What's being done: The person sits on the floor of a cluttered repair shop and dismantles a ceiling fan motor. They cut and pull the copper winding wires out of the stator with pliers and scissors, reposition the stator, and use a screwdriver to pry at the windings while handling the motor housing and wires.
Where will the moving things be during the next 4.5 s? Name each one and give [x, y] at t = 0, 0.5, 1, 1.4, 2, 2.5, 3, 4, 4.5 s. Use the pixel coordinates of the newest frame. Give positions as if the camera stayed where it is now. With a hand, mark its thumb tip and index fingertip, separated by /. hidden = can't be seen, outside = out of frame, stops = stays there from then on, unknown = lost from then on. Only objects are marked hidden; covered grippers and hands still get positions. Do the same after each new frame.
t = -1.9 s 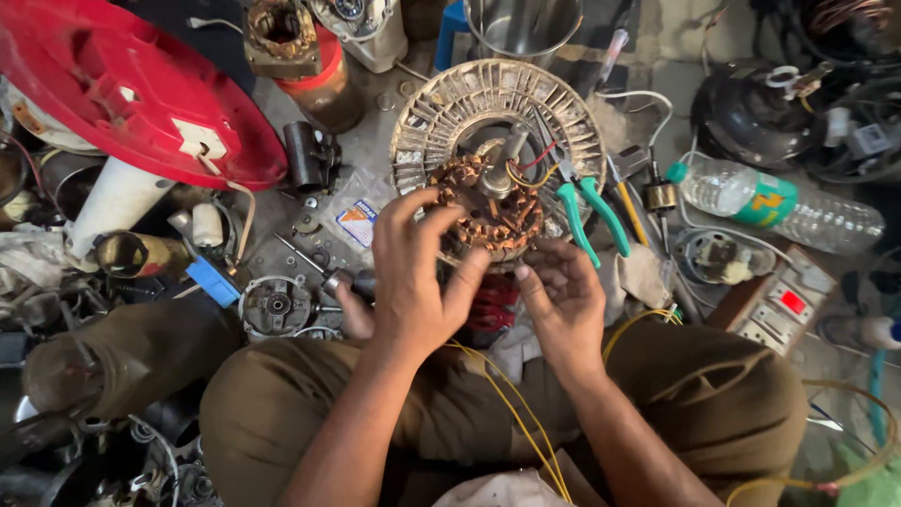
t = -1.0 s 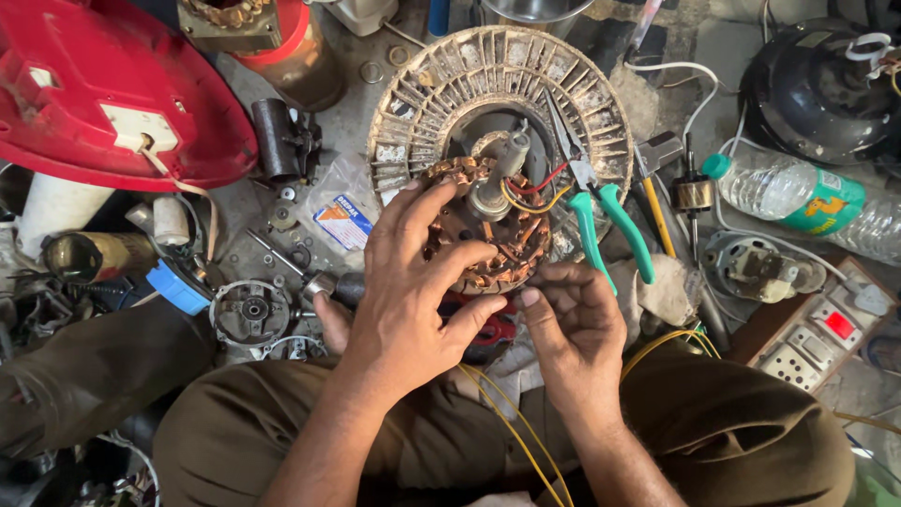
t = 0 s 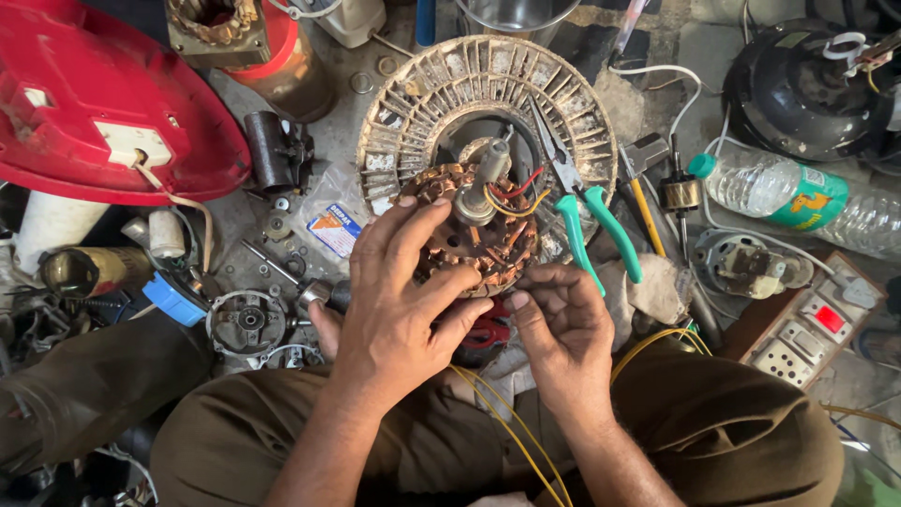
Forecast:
copper-wound fan stator with shaft: [469, 228] [468, 228] [468, 229] [464, 228] [464, 228] [464, 228] [464, 228] [464, 228] [495, 227]
long yellow wire: [512, 427] [512, 427] [512, 427] [512, 427] [491, 434] [490, 405] [480, 419] [560, 412] [560, 412]
left hand: [489, 309]/[469, 274] [486, 308]/[471, 274] [485, 310]/[475, 273] [454, 302]/[407, 266] unknown
right hand: [521, 299]/[533, 277] [519, 302]/[533, 278] [518, 302]/[532, 278] [524, 300]/[535, 278] [470, 473]/[465, 446] [464, 464]/[459, 400] [515, 499]/[491, 467] [598, 409]/[597, 377] [517, 219]/[522, 215]

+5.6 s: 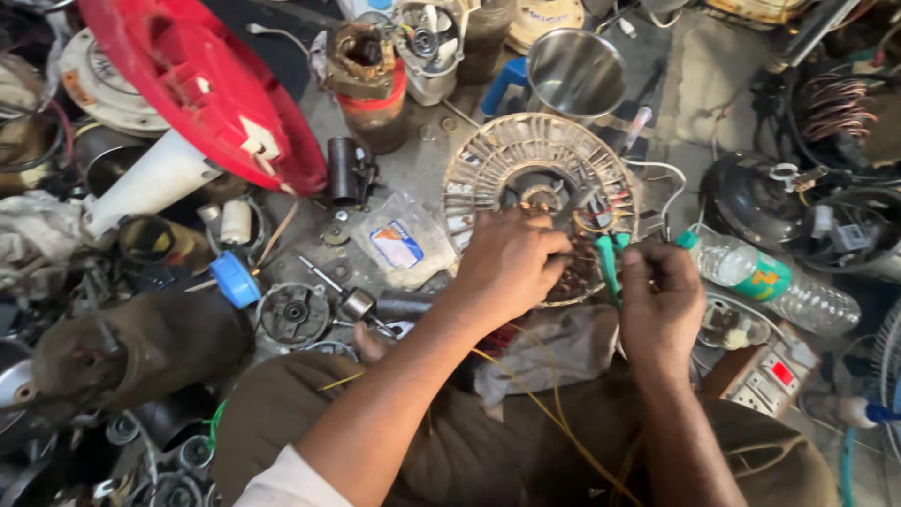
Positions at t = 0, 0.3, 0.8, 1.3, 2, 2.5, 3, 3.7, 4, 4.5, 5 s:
copper-wound fan stator with shaft: [563, 246] [567, 252] [562, 253] [541, 245] [541, 245] [550, 248] [563, 239] [552, 234] stops
red-handled scissors: [496, 339] [496, 339] [496, 339] [496, 339] [495, 366] [539, 448] [619, 468] [625, 346] [624, 346] [623, 345] [618, 341]
long yellow wire: [563, 420] [563, 420] [563, 420] [528, 392] [573, 440] [675, 465] stops
left hand: [562, 265]/[560, 254] [563, 266]/[562, 254] [569, 248]/[554, 252] [220, 96]/[253, 110] [482, 207]/[477, 206] [545, 254]/[547, 245] [571, 256]/[571, 247] [572, 265]/[574, 251] stops
right hand: [618, 255]/[624, 253] [611, 259]/[614, 257] [761, 286]/[771, 277] [516, 366]/[502, 344] [516, 399]/[515, 369] outside/[573, 503] outside [612, 391]/[651, 377] [612, 389]/[644, 379] stops

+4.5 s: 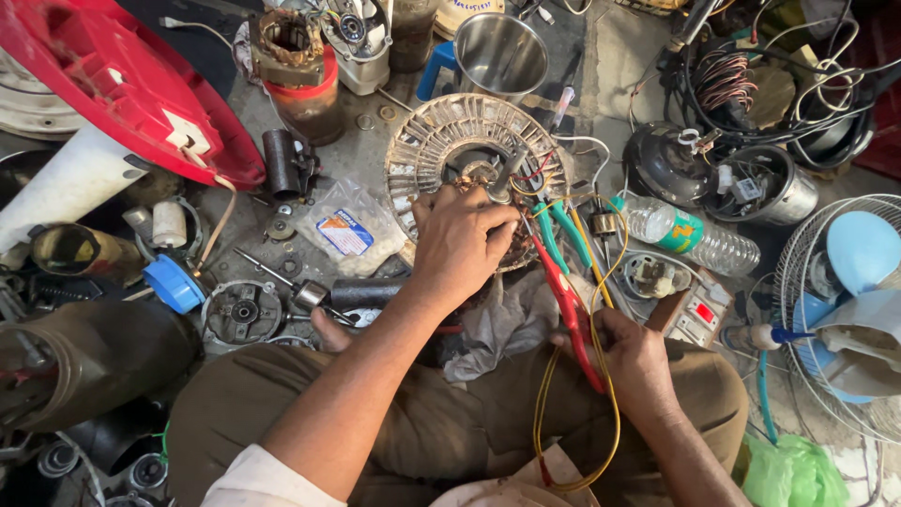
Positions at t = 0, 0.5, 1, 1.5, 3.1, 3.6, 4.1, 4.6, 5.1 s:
copper-wound fan stator with shaft: [493, 201] [491, 201] [499, 206] [499, 201] hidden hidden [466, 216] stops
red-handled scissors: [566, 301] [561, 298] [586, 289] [559, 378] [429, 356] stops
left hand: [513, 227]/[513, 220] [508, 229]/[509, 220] [513, 226]/[513, 218] [515, 224]/[514, 215] [205, 459]/[189, 457] outside outside outside [214, 504]/[171, 458]
right hand: [559, 343]/[585, 332] [556, 339]/[583, 328] [570, 328]/[588, 330] [540, 381]/[536, 364] unknown

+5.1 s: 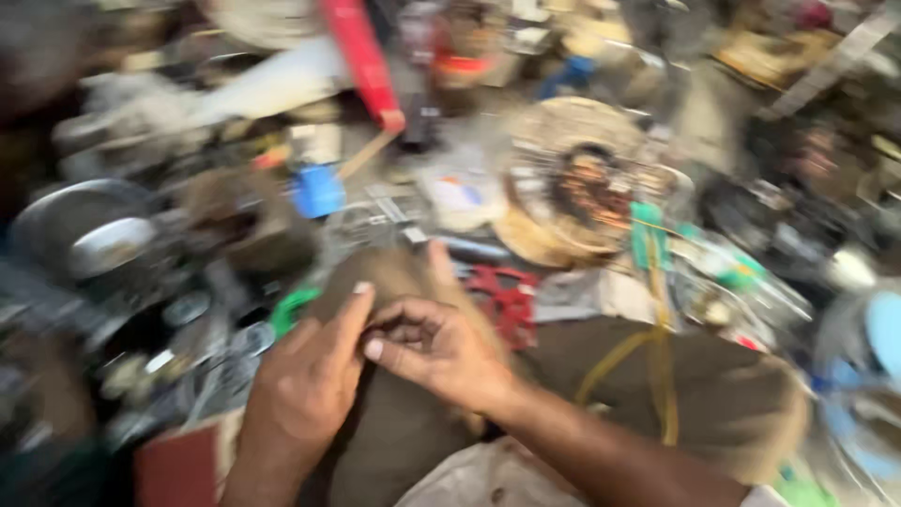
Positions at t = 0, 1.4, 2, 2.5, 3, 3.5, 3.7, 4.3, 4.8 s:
copper-wound fan stator with shaft: [594, 190] [612, 195] [608, 194] [607, 191] [607, 190] [609, 193] [607, 195] [603, 189] [598, 180]
small piece of sandpaper: hidden [675, 235] [651, 224] [631, 215] [650, 217] hidden hidden hidden hidden
left hand: [368, 347]/[363, 292] [615, 228]/[623, 211] [610, 231]/[620, 214] [614, 219]/[615, 205] [616, 218]/[617, 207] [618, 219]/[622, 207] [607, 225]/[619, 204] [612, 216]/[614, 207] [609, 217]/[611, 199]
right hand: [378, 349]/[369, 328] [694, 234]/[688, 230] [657, 224]/[668, 207] [639, 222]/[641, 213] [654, 224]/[655, 207] [689, 209]/[686, 202] [678, 216]/[675, 206] [630, 207]/[639, 188] [625, 170]/[634, 158]

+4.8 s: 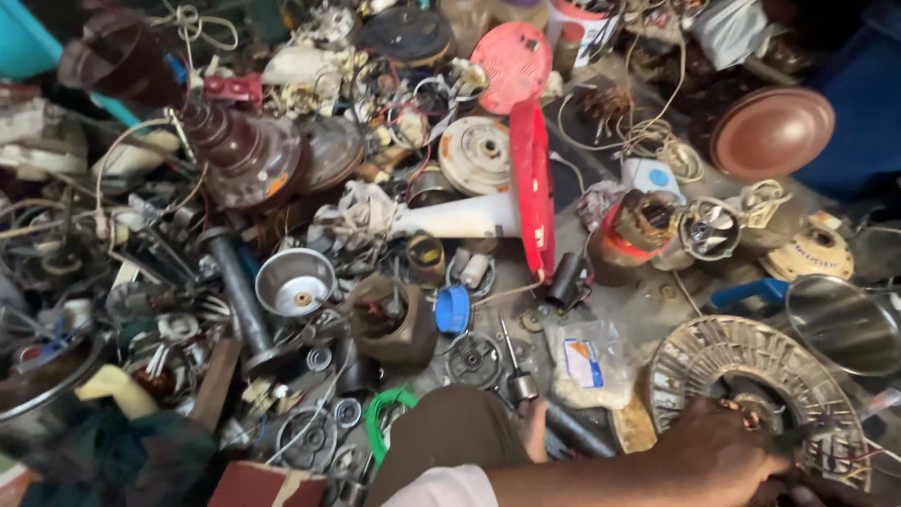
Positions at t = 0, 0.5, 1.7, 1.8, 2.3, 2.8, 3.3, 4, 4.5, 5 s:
copper-wound fan stator with shaft: [760, 444] [767, 458] [757, 470] [771, 492] [753, 478] [765, 482] [769, 487] [768, 492] [745, 476] [745, 476]
small piece of sandpaper: hidden hidden hidden hidden outside outside outside outside outside [724, 415]
left hand: [765, 499]/[777, 476] [765, 505]/[788, 488] [767, 505]/[761, 491] [769, 461]/[785, 455] outside/[739, 402] outside [759, 504]/outside outside outside [720, 413]/[711, 404]
right hand: [814, 441]/[835, 432] outside outside outside outside outside outside outside outside outside

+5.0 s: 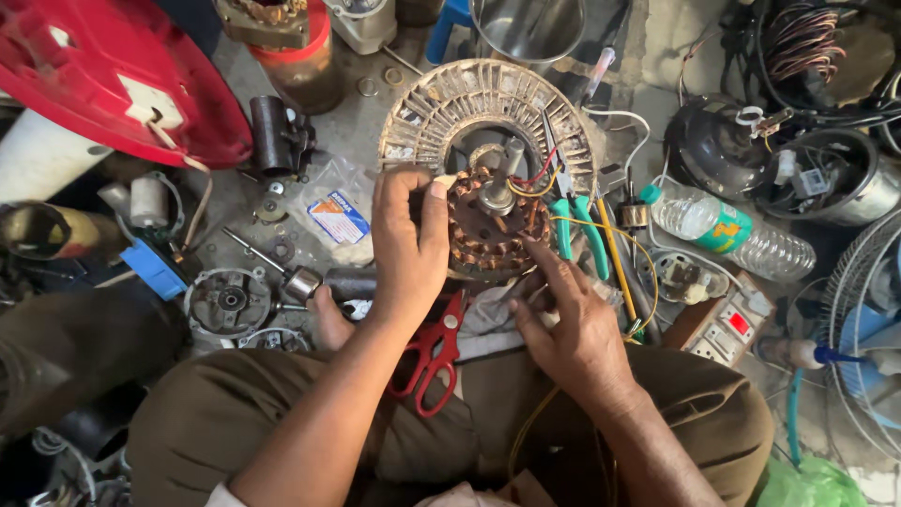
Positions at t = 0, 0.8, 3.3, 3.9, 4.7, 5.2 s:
yellow-handled screwdriver: hidden hidden hidden hidden [546, 354] [698, 339]
left hand: [438, 184]/[428, 180] [441, 185]/[434, 185] outside unknown
right hand: [514, 306]/[532, 238] [511, 302]/[527, 238] [676, 502]/[659, 489] [492, 402]/[458, 372] [552, 356]/[541, 327] [792, 320]/[711, 331]

